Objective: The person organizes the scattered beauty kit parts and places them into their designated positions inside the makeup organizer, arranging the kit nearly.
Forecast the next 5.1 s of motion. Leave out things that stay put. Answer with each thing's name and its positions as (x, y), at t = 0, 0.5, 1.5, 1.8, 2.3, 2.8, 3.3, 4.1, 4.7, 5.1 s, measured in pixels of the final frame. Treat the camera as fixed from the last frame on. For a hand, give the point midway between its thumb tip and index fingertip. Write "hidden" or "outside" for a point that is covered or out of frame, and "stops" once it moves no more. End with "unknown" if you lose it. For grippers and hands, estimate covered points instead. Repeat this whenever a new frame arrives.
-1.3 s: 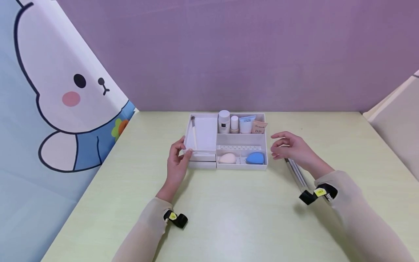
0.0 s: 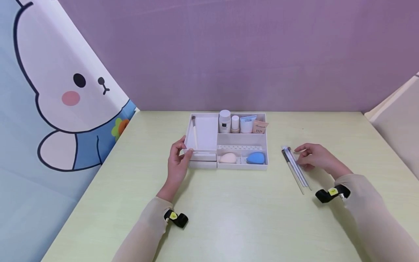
gray makeup brush with dark bristles: (300, 168) (305, 167) (302, 166) (295, 162) (284, 161) (268, 160) (251, 160) (225, 150) (210, 136) (205, 129)
right hand: (295, 157) (299, 160) (295, 155) (290, 152) (279, 152) (264, 153) (246, 152) (222, 137) (209, 123) (204, 116)

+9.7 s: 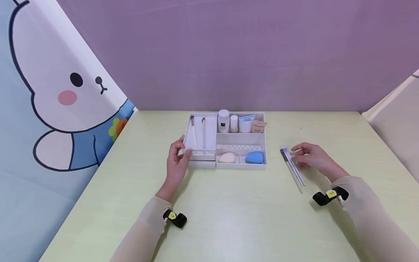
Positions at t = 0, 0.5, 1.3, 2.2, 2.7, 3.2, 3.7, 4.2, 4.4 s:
slim lavender-white makeup brush: (295, 167) (296, 167) (300, 168) (299, 165) (289, 162) (276, 162) (259, 162) (238, 161) hidden
right hand: (291, 155) (291, 158) (292, 160) (293, 156) (285, 154) (272, 155) (254, 154) (233, 153) unknown

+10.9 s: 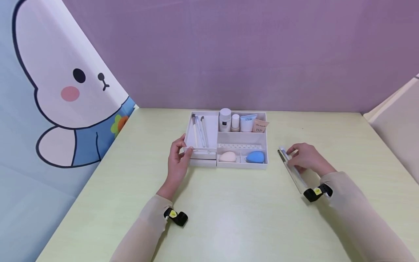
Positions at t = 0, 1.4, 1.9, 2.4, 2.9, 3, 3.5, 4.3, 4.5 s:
lavender-white makeup brush with pale bristles: (293, 167) (289, 165) (282, 161) (268, 161) (252, 161) (249, 161) (238, 155) (220, 144) (218, 138)
right hand: (287, 160) (285, 155) (278, 152) (264, 151) (249, 152) (246, 150) (235, 143) (221, 128) (218, 124)

